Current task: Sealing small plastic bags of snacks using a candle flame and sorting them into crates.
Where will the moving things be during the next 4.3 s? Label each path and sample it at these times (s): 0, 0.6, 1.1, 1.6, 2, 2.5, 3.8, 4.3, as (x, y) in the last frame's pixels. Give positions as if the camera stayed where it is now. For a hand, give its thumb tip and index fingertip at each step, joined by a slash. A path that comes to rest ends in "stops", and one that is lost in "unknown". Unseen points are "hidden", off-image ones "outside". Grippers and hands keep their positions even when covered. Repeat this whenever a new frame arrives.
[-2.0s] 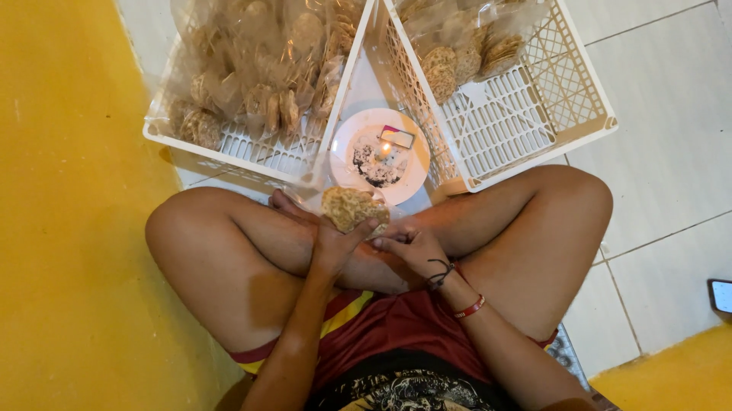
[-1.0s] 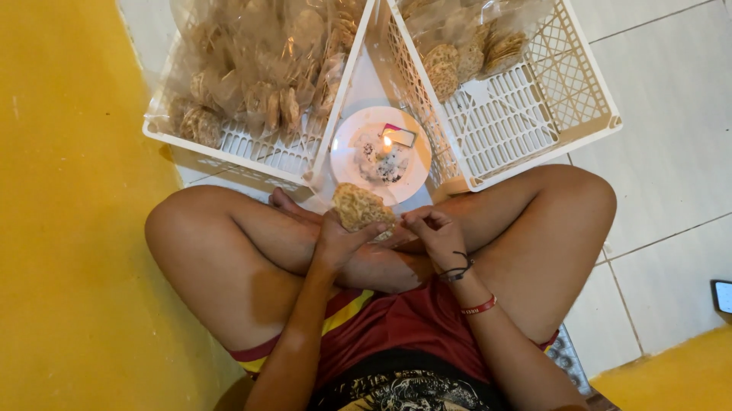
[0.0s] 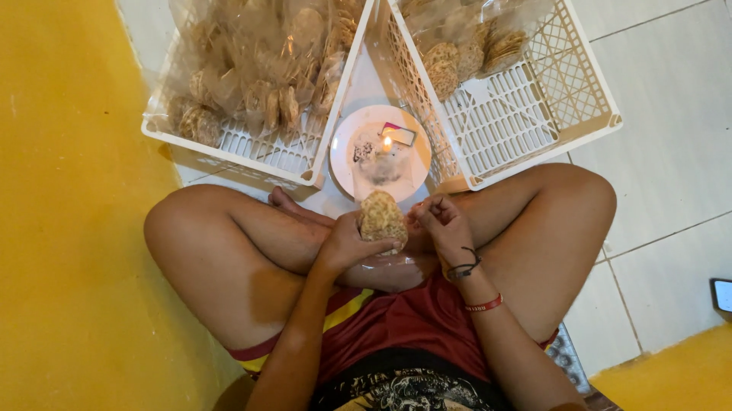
small clear plastic bag of round crackers: (381, 220) (393, 227) (401, 236) (399, 235) (409, 229) (414, 236) (405, 260) (404, 257)
left hand: (394, 247)/(381, 227) (403, 250)/(387, 243) (408, 248)/(399, 234) (408, 261)/(398, 240) (405, 256)/(396, 216) (411, 259)/(400, 216) (406, 251)/(411, 242) (394, 226)/(406, 214)
right hand: (417, 208)/(420, 209) (413, 214)/(415, 205) (437, 206)/(434, 191) (419, 222)/(419, 217) (434, 213)/(427, 203) (432, 210)/(436, 193) (427, 227)/(423, 220) (423, 223)/(417, 204)

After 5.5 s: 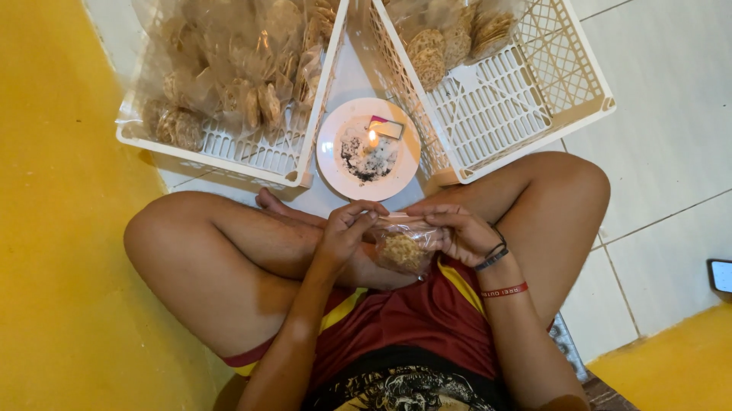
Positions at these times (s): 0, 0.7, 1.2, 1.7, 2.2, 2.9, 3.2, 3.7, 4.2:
left hand: (376, 213)/(385, 209) (388, 228)/(383, 238) (383, 242)/(390, 214) (385, 234)/(393, 232) (381, 230)/(383, 226) (376, 224)/(392, 217) (373, 228)/(391, 219) (374, 221)/(384, 215) (375, 221)/(392, 215)
right hand: (435, 218)/(415, 209) (437, 224)/(420, 230) (436, 243)/(416, 229) (440, 244)/(427, 234) (427, 240)/(426, 242) (434, 225)/(435, 230) (439, 222)/(433, 223) (441, 226)/(434, 221) (441, 220)/(434, 214)

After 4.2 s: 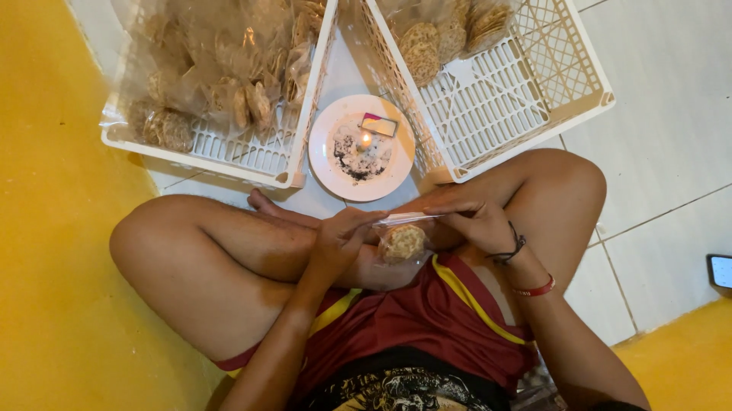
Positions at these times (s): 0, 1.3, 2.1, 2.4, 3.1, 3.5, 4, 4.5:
small clear plastic bag of round crackers: (403, 240) (400, 239) (400, 239) (402, 238) (400, 234) (400, 222) (390, 217) (384, 201)
left hand: (368, 220)/(386, 214) (380, 224)/(383, 217) (384, 221)/(387, 214) (381, 219)/(384, 214) (378, 213)/(383, 209) (372, 196)/(381, 196) (356, 185)/(362, 185) (351, 174)/(353, 173)
right hand: (436, 218)/(428, 213) (423, 218)/(424, 203) (429, 215)/(430, 211) (423, 218)/(421, 202) (427, 209)/(427, 202) (432, 190)/(429, 187) (419, 176)/(417, 177) (411, 161)/(409, 165)

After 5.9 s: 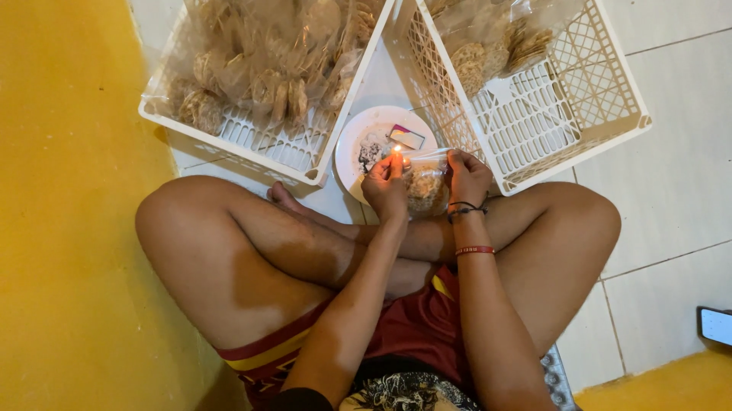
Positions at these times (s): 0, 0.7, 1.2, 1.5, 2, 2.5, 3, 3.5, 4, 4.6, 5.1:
small clear plastic bag of round crackers: (423, 184) (416, 187) (409, 187) (404, 188) (395, 188) (414, 183) (400, 185) (389, 192) (385, 195) (400, 189) (405, 186)
left hand: (399, 157)/(400, 157) (389, 159)/(389, 158) (379, 160)/(380, 160) (373, 162)/(373, 163) (362, 165)/(365, 166) (385, 158)/(383, 158) (369, 160)/(370, 162) (354, 173)/(356, 173) (352, 182)/(352, 183) (365, 172)/(367, 174) (374, 167)/(374, 170)
right hand: (454, 150)/(451, 155) (443, 150)/(441, 153) (435, 151)/(433, 153) (428, 149)/(427, 151) (418, 149)/(417, 151) (441, 149)/(439, 151) (426, 148)/(425, 149) (408, 154)/(406, 157) (398, 155)/(398, 162) (414, 151)/(415, 152) (424, 151)/(425, 153)

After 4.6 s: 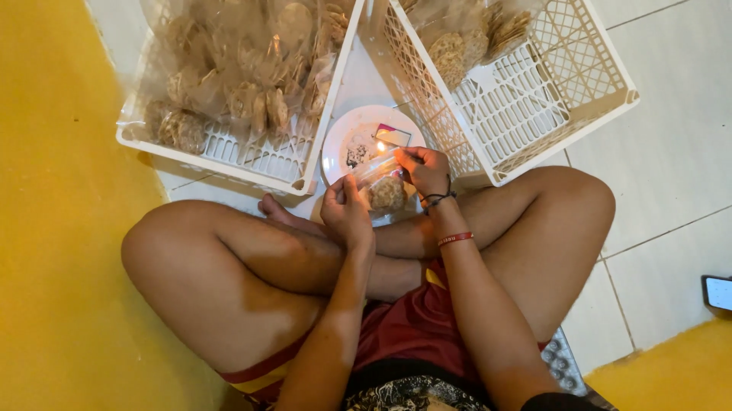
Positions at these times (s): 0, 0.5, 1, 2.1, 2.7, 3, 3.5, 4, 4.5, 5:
small clear plastic bag of round crackers: (385, 191) (391, 188) (375, 193) (380, 194) (381, 196) (391, 190) (385, 194) (386, 205) (397, 232) (417, 254)
left hand: (347, 178)/(350, 179) (356, 172)/(356, 174) (337, 185)/(340, 186) (342, 187)/(344, 187) (342, 192)/(345, 192) (356, 182)/(357, 182) (348, 189)/(349, 189) (356, 200)/(356, 199) (376, 226)/(372, 226) (397, 257)/(391, 258)
right hand: (398, 151)/(399, 151) (407, 150)/(409, 152) (387, 155)/(390, 156) (389, 155)/(392, 157) (388, 156)/(391, 159) (400, 149)/(402, 150) (395, 155)/(396, 157) (401, 176)/(404, 172) (446, 234)/(440, 187) (449, 284)/(458, 218)

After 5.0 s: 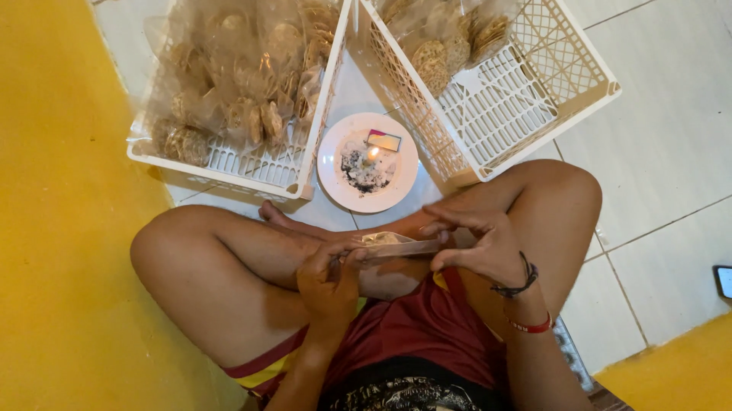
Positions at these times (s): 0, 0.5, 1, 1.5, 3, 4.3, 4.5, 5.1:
small clear plastic bag of round crackers: (387, 243) (398, 255) (398, 253) (409, 250) (515, 14) (493, 6) (499, 11) (506, 13)
left hand: (367, 247)/(363, 249) (380, 264)/(380, 254) (401, 264)/(403, 252) (411, 263)/(411, 250) (401, 240)/(390, 224) (402, 244)/(393, 228) stops
right hand: (423, 272)/(426, 208) (421, 290)/(414, 227) (411, 264)/(412, 255) (424, 258)/(424, 255) outside (475, 55)/(507, 16) (483, 45)/(505, 29) (492, 46)/(507, 24)

